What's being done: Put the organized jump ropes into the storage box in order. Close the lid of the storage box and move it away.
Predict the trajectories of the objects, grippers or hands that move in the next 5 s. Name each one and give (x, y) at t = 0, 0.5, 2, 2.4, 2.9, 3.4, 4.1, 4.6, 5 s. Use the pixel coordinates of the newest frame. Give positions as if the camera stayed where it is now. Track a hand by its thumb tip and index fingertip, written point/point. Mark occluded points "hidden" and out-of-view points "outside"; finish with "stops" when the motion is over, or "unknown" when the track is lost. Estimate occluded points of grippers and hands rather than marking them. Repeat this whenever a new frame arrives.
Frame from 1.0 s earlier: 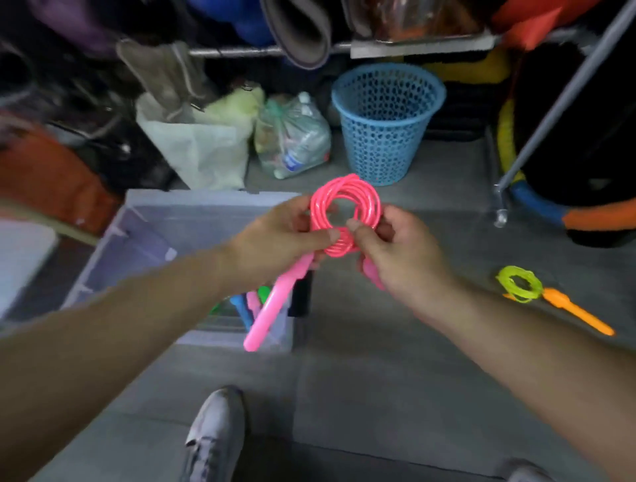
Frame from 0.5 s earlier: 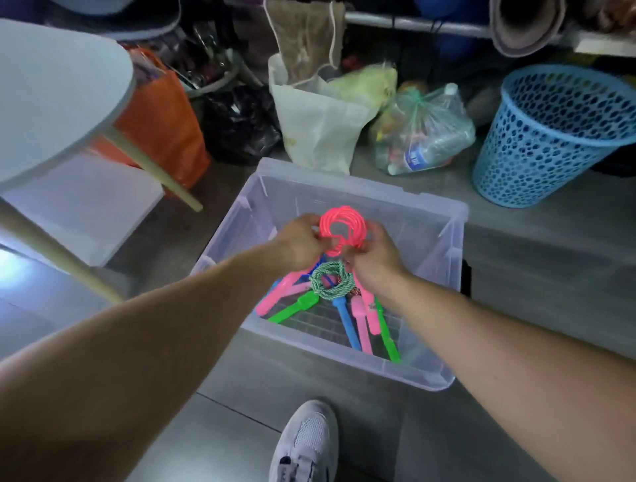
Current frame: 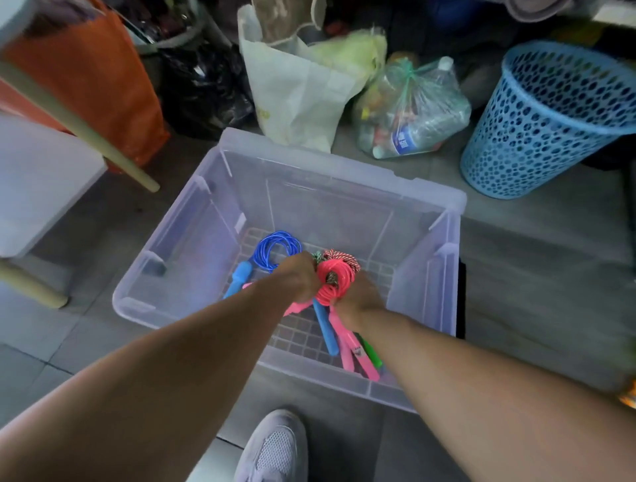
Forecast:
yellow jump rope with orange handles: outside outside outside (460, 208) (257, 260) (270, 266) stops
clear box lid with black handle: (336, 199) (336, 199) (336, 199) (336, 199) (336, 199) (336, 199) (336, 199) (336, 199) (344, 164)
left hand: (309, 283)/(312, 284) (413, 253)/(408, 243) outside (465, 181)/(442, 193) (249, 236)/(242, 241) (258, 264)/(256, 268) (268, 249)/(270, 238) (313, 129)/(283, 108) (283, 127)/(248, 138)
right hand: (330, 294)/(335, 284) (503, 321)/(495, 297) outside (496, 199)/(500, 189) (268, 266)/(264, 263) (272, 282)/(283, 255) (450, 346)/(438, 329) (426, 175)/(441, 159) (419, 159)/(427, 188)

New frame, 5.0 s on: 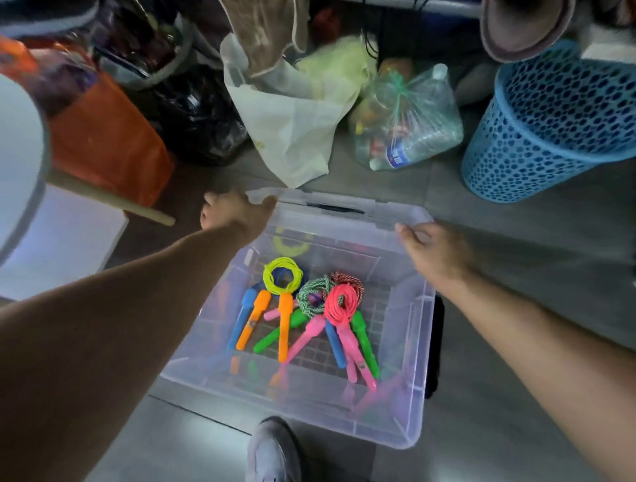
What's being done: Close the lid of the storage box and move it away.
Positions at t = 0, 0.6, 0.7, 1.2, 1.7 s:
clear box lid with black handle: (333, 214) (301, 299) (304, 311) (308, 310) (311, 312)
left hand: (273, 194)/(244, 198) (178, 345)/(143, 304) (186, 358)/(151, 326) (199, 324)/(174, 299) (206, 277)/(181, 287)
right hand: (396, 223)/(409, 235) (365, 446)/(391, 416) (369, 452)/(393, 423) (364, 376)/(399, 342) (413, 332)/(447, 347)

